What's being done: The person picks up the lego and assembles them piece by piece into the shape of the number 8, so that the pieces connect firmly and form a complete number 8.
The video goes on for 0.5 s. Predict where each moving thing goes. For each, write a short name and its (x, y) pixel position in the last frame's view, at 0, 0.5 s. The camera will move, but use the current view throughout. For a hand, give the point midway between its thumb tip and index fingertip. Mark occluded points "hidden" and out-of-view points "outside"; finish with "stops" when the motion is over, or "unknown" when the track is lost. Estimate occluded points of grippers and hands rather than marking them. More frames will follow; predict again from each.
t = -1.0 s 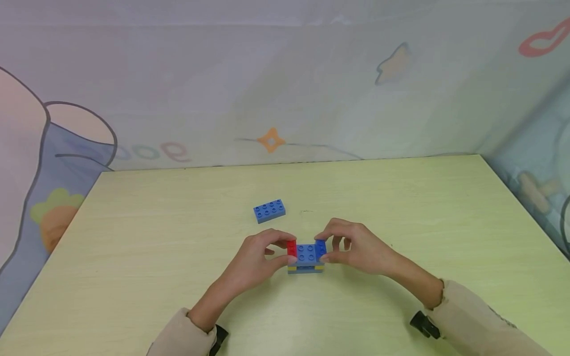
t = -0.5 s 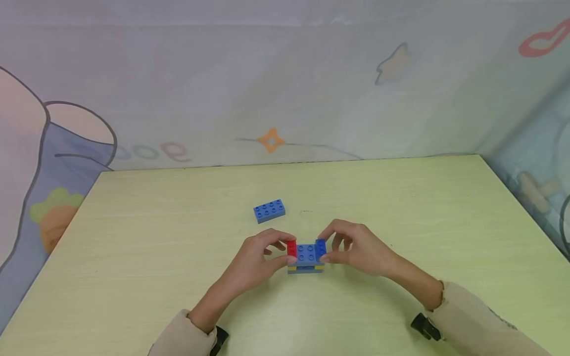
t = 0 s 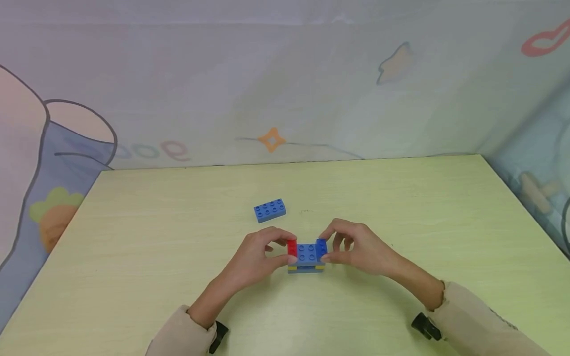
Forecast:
left hand: (294, 245) (287, 233)

